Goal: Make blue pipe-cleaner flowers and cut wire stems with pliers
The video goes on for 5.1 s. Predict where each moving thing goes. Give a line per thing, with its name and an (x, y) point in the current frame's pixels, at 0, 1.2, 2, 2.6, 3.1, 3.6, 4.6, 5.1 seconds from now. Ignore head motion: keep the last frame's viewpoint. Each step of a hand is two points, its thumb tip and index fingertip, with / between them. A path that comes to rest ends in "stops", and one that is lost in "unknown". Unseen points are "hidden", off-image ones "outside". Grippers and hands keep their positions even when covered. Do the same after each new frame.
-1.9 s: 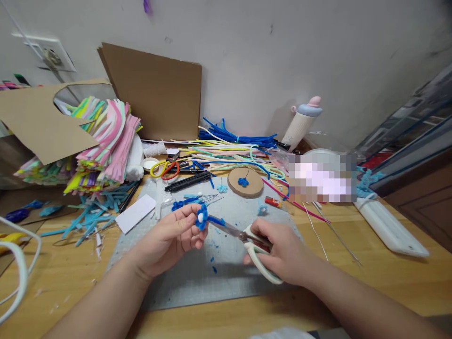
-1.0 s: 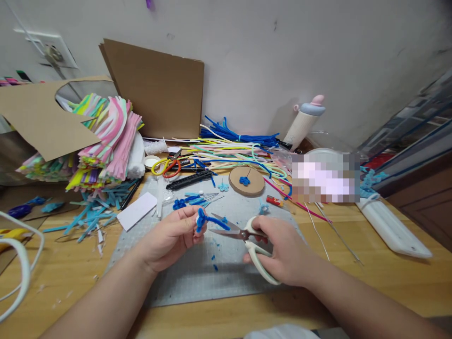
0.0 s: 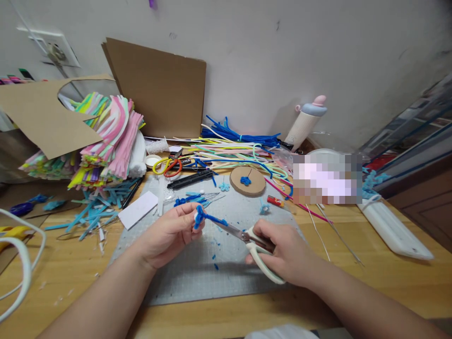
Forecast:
dark blue pipe-cleaner flower: (200, 218) (203, 223) (203, 223) (205, 215) (206, 215) (208, 211) (205, 220) (204, 224)
right hand: (247, 256)/(261, 250) (247, 257)/(260, 247) (246, 258)/(262, 249) (245, 250)/(260, 244) (248, 250)/(262, 244) (249, 247)/(263, 241) (247, 250)/(260, 245) (247, 252)/(258, 244)

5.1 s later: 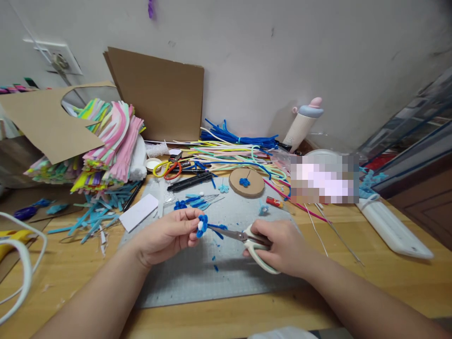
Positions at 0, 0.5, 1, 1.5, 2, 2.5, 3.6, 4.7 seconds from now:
white-handled scissors: (246, 238) (247, 235) (249, 234) (251, 233) (249, 232) (253, 224) (250, 229) (247, 240)
dark blue pipe-cleaner flower: (203, 225) (204, 227) (200, 223) (192, 223) (196, 228) (196, 224) (199, 220) (202, 230)
left hand: (202, 222)/(205, 222) (204, 228)/(206, 220) (199, 223)/(206, 210) (195, 222)/(198, 221) (198, 232)/(203, 230) (202, 231)/(201, 227) (201, 219)/(202, 217) (206, 229)/(205, 227)
right hand: (246, 252)/(257, 244) (249, 246)/(260, 241) (249, 249)/(260, 241) (255, 246)/(263, 236) (253, 245)/(261, 236) (253, 238)/(264, 230) (251, 242)/(260, 234) (246, 259)/(256, 242)

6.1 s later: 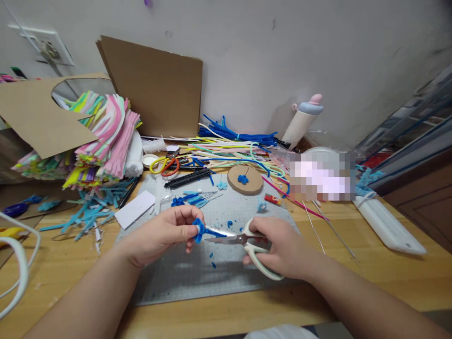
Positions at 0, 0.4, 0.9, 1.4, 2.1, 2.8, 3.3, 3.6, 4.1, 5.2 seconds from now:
right hand: (243, 262)/(255, 243) (244, 259)/(254, 240) (243, 258)/(255, 241) (244, 257)/(254, 240) (244, 259)/(254, 241) (243, 260)/(253, 241) (244, 261)/(256, 244) (245, 256)/(259, 242) (245, 256)/(258, 240) (246, 253)/(257, 242)

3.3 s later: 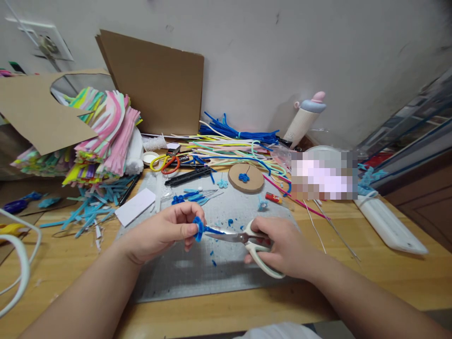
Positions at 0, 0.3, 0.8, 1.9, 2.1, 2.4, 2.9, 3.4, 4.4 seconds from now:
white-handled scissors: (246, 238) (247, 235) (247, 236) (246, 236) (247, 236) (249, 236) (253, 227) (247, 230) (246, 232)
dark blue pipe-cleaner flower: (199, 228) (200, 224) (201, 225) (200, 225) (199, 224) (198, 222) (197, 216) (198, 220) (200, 223)
left hand: (202, 227)/(201, 224) (201, 225)/(203, 222) (203, 225)/(204, 221) (203, 225)/(203, 224) (201, 223)/(202, 222) (200, 221)/(202, 219) (198, 215)/(201, 213) (200, 217)/(203, 218) (202, 216)/(206, 217)
right hand: (244, 259)/(257, 243) (245, 255)/(259, 241) (246, 255)/(258, 238) (247, 251)/(258, 241) (246, 253)/(260, 242) (246, 254)/(263, 244) (248, 245)/(263, 232) (249, 241)/(260, 234) (248, 243)/(259, 236)

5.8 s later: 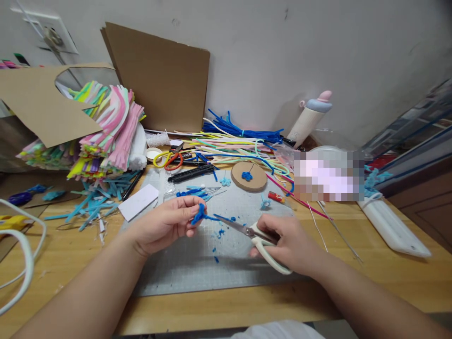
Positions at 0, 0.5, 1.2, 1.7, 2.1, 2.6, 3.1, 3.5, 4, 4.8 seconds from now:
white-handled scissors: (252, 234) (250, 241) (255, 244) (256, 243) (262, 213) (249, 223) (247, 227) (250, 225) (248, 232) (248, 234)
dark blue pipe-cleaner flower: (200, 215) (199, 220) hidden hidden (208, 211) stops
light blue pipe-cleaner flower: (266, 203) (266, 203) (266, 203) (259, 191) (193, 205) (205, 225) (203, 222) (202, 219) (206, 231) (207, 233)
left hand: (202, 209)/(207, 207) (202, 224)/(207, 224) (255, 205)/(259, 199) (263, 196)/(263, 195) (203, 204)/(204, 200) (210, 226)/(205, 219) (204, 224)/(207, 215) (205, 221)/(204, 214) (208, 228)/(206, 225) (208, 228)/(205, 225)
right hand: (249, 250)/(267, 242) (255, 252)/(265, 241) (261, 259)/(265, 245) (263, 261)/(266, 245) (260, 234)/(269, 222) (249, 241)/(253, 221) (247, 241)/(252, 225) (249, 239)/(254, 221) (246, 248)/(255, 232) (247, 252)/(255, 234)

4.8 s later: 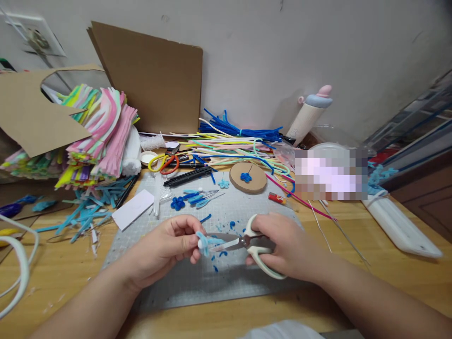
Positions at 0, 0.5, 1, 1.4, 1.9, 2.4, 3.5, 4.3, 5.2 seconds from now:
white-handled scissors: (248, 241) (249, 241) (249, 244) (249, 242) (251, 245) (253, 229) (248, 237) (249, 240) (249, 235)
light blue pipe-cleaner flower: (203, 243) (199, 241) (198, 242) (196, 232) (196, 229) (191, 226) (196, 231) stops
left hand: (204, 240)/(201, 236) (199, 239)/(198, 234) (198, 240)/(197, 235) (196, 228)/(199, 226) (199, 233)/(200, 227) (193, 228)/(197, 220) (198, 231)/(201, 233) (197, 229)/(199, 226) (196, 228)/(201, 226)
right hand: (248, 261)/(256, 242) (248, 261)/(260, 244) (249, 267)/(260, 247) (249, 262)/(265, 250) (249, 265)/(264, 256) (253, 247)/(267, 236) (251, 247)/(261, 239) (249, 256)/(262, 248) (252, 240)/(264, 236)

